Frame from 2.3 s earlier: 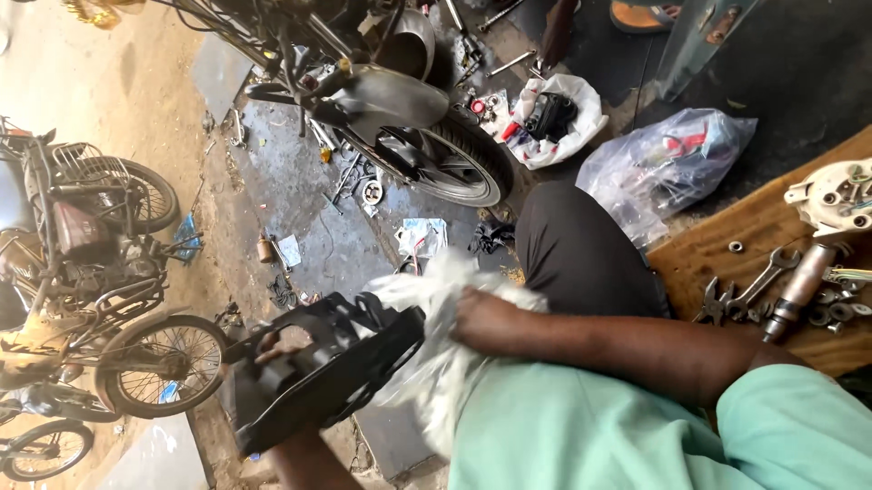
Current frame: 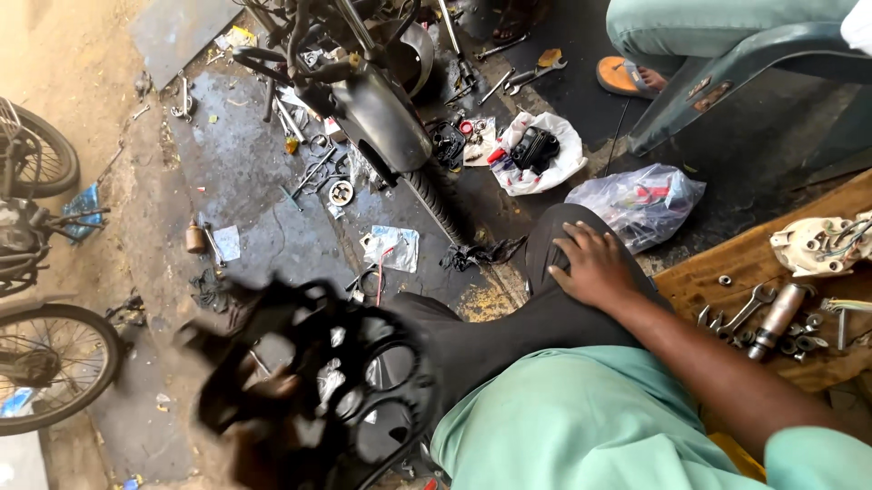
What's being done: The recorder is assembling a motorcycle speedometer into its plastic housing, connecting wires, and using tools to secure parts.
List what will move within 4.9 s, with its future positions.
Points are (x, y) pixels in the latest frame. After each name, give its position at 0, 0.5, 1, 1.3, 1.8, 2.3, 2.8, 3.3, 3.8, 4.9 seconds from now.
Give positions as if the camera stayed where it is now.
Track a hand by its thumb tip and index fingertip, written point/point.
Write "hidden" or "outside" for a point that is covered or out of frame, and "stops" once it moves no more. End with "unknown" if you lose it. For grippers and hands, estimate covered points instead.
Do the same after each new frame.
black plastic speedometer housing: (316, 384) (369, 382) (340, 387) (341, 389) (335, 387) (381, 354) (376, 337) (415, 270) (388, 340) (401, 277)
left hand: outside/(267, 430) (309, 368)/(319, 343) (263, 385)/(287, 355) (267, 379)/(287, 351) (243, 433)/(266, 409) (302, 400)/(316, 352) (320, 413)/(312, 364) (446, 401)/(429, 372) (333, 359)/(380, 314) (425, 342)/(416, 309)
right hand: (552, 272)/(558, 239) (475, 272)/(485, 254) (471, 261)/(475, 258) (471, 260)/(473, 258) (464, 260)/(469, 258) (483, 258)/(478, 264) (478, 300)/(458, 270) (439, 198)/(404, 180) (421, 338)/(429, 353) (492, 222)/(475, 228)

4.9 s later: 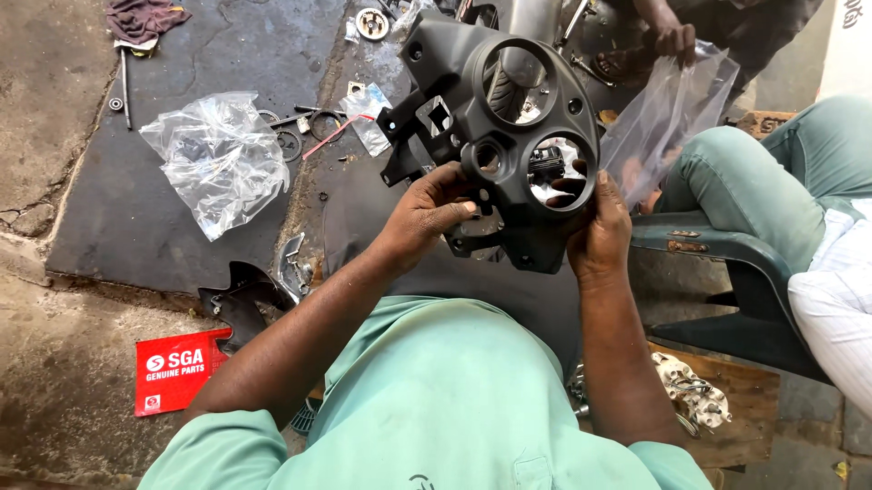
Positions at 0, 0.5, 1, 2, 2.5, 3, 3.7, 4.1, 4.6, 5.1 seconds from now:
black plastic speedometer housing: (493, 139) (477, 178) (467, 181) (527, 142) (540, 201) (525, 229) (540, 242) (564, 254) stops
cream twin-dial speedometer unit: (691, 391) (691, 391) (691, 391) (691, 391) (691, 391) (691, 391) (682, 396) (726, 341) (539, 226) (541, 221)
left hand: (472, 209)/(484, 176) (483, 251)/(500, 206) (480, 277)/(495, 229) (400, 173)/(428, 178) (476, 181)/(479, 162) (461, 211)/(460, 163) (472, 206)/(481, 186) (494, 216)/(509, 193) (482, 224)/(507, 201) (483, 227)/(505, 199)
right hand: (606, 174)/(579, 165) (595, 164)/(560, 166) (571, 161)/(549, 170) (441, 225)/(472, 171) (468, 242)/(492, 200) (700, 341)/(749, 370) (707, 382)/(719, 424) (677, 328)/(672, 331) (540, 225)/(570, 214) (531, 219)/(568, 214)

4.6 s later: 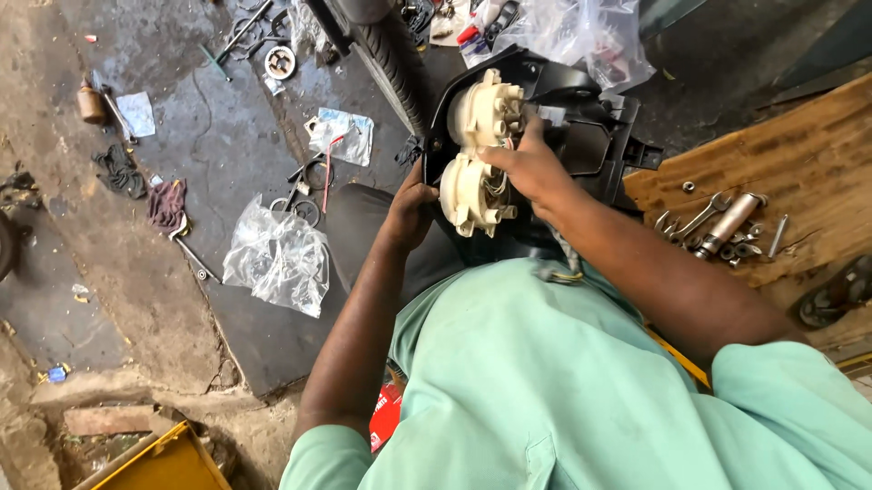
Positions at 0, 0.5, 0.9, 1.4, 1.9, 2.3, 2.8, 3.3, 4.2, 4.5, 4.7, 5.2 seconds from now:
black plastic speedometer housing: (538, 143) (539, 145) (551, 142) (546, 150) (531, 113) (530, 101) (530, 104) (526, 109) (533, 116) (522, 127) (521, 129) (520, 140)
cream twin-dial speedometer unit: (481, 152) (481, 145) (496, 133) (494, 140) (464, 130) (461, 124) (460, 130) (458, 138) (478, 130) (469, 142) stops
left hand: (433, 193)/(447, 147) (435, 195)/(447, 144) (441, 183)/(456, 123) (480, 179)/(465, 133) (433, 131)/(419, 100) (423, 148)/(408, 106) (450, 129)/(415, 80) (455, 146)/(411, 92) (438, 120)/(423, 83) (415, 120)/(419, 94) (417, 116)/(427, 99) (400, 125)/(423, 99)
right hand: (484, 150)/(517, 103) (473, 150)/(515, 105) (481, 151)/(530, 102) (486, 141)/(525, 114) (450, 176)/(500, 96) (449, 179)/(487, 104) (445, 188)/(490, 112) (454, 201)/(484, 128) (472, 144)/(509, 75) (486, 193)/(493, 79) (484, 187)/(490, 78) (492, 176)/(495, 81)

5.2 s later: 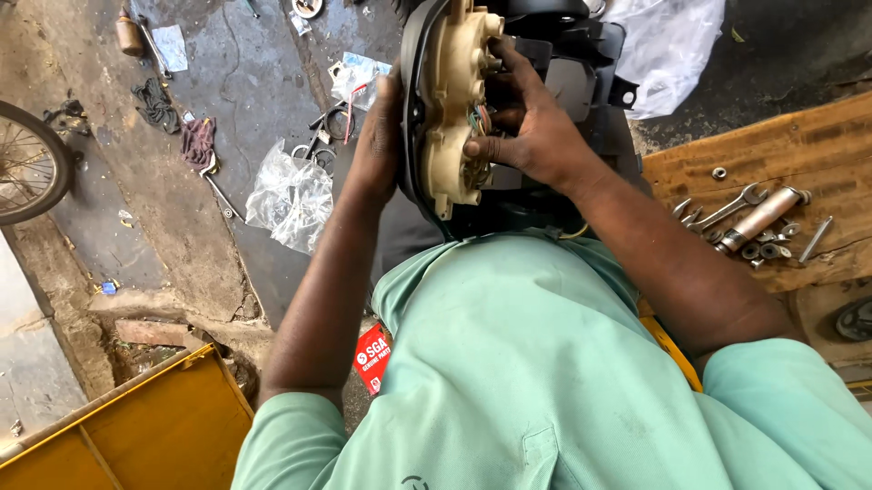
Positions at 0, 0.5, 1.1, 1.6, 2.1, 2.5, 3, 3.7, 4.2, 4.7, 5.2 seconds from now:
black plastic speedometer housing: (518, 112) (515, 115) (539, 89) (556, 90) (492, 81) (500, 84) (517, 123) (495, 143) (449, 151) (433, 139) (442, 144)
cream twin-dial speedometer unit: (458, 112) (467, 107) (533, 88) (563, 98) (471, 62) (424, 105) (455, 134) (424, 163) (399, 164) (404, 148) (400, 149)
left hand: (382, 87)/(417, 57) (411, 110)/(420, 76) (577, 207)/(452, 79) (583, 226)/(473, 95) (486, 178)/(415, 39) (377, 137)/(410, 88) (425, 156)/(447, 129) (405, 185)/(426, 154) (356, 170)/(402, 143) (362, 166)/(405, 140) (363, 161)/(400, 126)
right hand: (471, 152)/(494, 42) (484, 138)/(505, 42) (576, 60)/(510, 59) (600, 78)/(540, 80) (524, 112)/(557, 23) (433, 175)/(460, 24) (463, 168)/(483, 79) (441, 193)/(426, 100) (416, 187)/(391, 104) (423, 181)/(406, 94) (403, 174)/(409, 84)

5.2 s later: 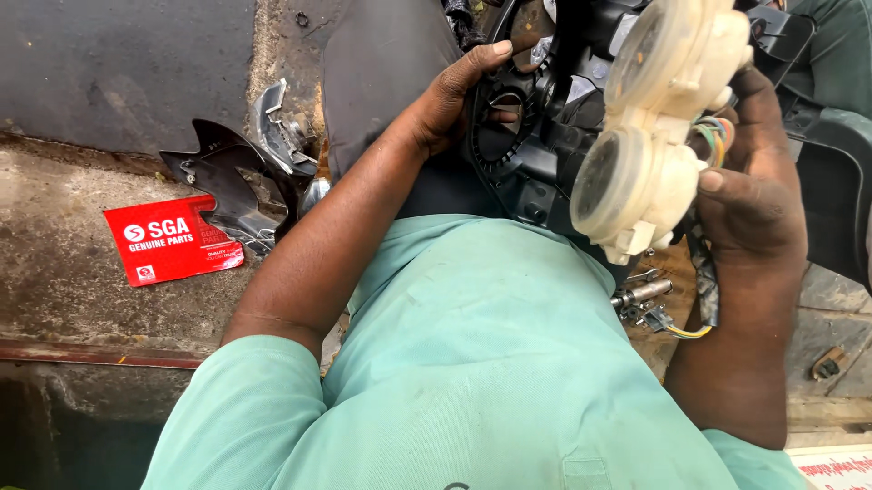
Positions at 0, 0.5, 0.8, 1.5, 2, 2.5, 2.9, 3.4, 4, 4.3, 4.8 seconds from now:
black plastic speedometer housing: (599, 116) (616, 108) (619, 108) (613, 113) (610, 118) (609, 120) (617, 125) (614, 133) (690, 129) outside (793, 103)
cream twin-dial speedometer unit: (658, 122) (597, 92) (563, 84) (537, 88) (527, 90) (530, 93) (530, 90) (550, 95) (644, 100) (871, 94) (786, 117)
left hand: (501, 54)/(532, 38) (496, 55)/(529, 48) (497, 57)/(528, 37) (495, 53)/(529, 59) (487, 63)/(523, 71) (458, 76)/(504, 69) (476, 59)/(515, 63) (543, 111)/(516, 33) (637, 144)/(643, 9) (819, 223)/outside (806, 251)/outside
right hand: (706, 179)/(722, 58) (588, 160)/(670, 38) (558, 142)/(635, 29) (533, 133)/(593, 27) (529, 142)/(589, 34) (730, 112)/(803, 57) (755, 112)/(781, 103) (696, 127)/(747, 85) (568, 186)/(669, 101) (717, 189)/(784, 135) (662, 161)/(725, 136)

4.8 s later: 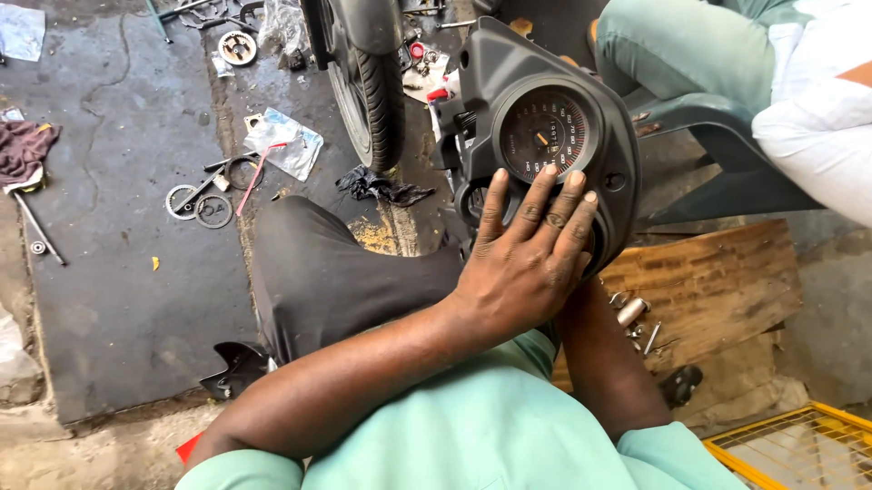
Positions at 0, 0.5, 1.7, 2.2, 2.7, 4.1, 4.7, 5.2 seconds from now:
black plastic speedometer housing: (538, 157) (547, 164) (523, 212) (514, 212) (521, 232) (526, 234) (535, 228) (533, 222)
cream twin-dial speedometer unit: (542, 166) (547, 172) (480, 193) (463, 198) (469, 210) (473, 213) (489, 209) (488, 208)
left hand: (582, 254)/(588, 194) (593, 265)/(600, 202) (440, 164)/(447, 150) (423, 175)/(430, 152) (457, 191)/(447, 149) (483, 215)/(449, 155) (483, 210)/(490, 140) (485, 213)/(488, 145)
right hand: (524, 222)/(546, 186) (510, 222)/(555, 150) (437, 264)/(489, 197) (501, 268)/(520, 206) (509, 192)/(532, 109) (504, 189)/(528, 125) unknown

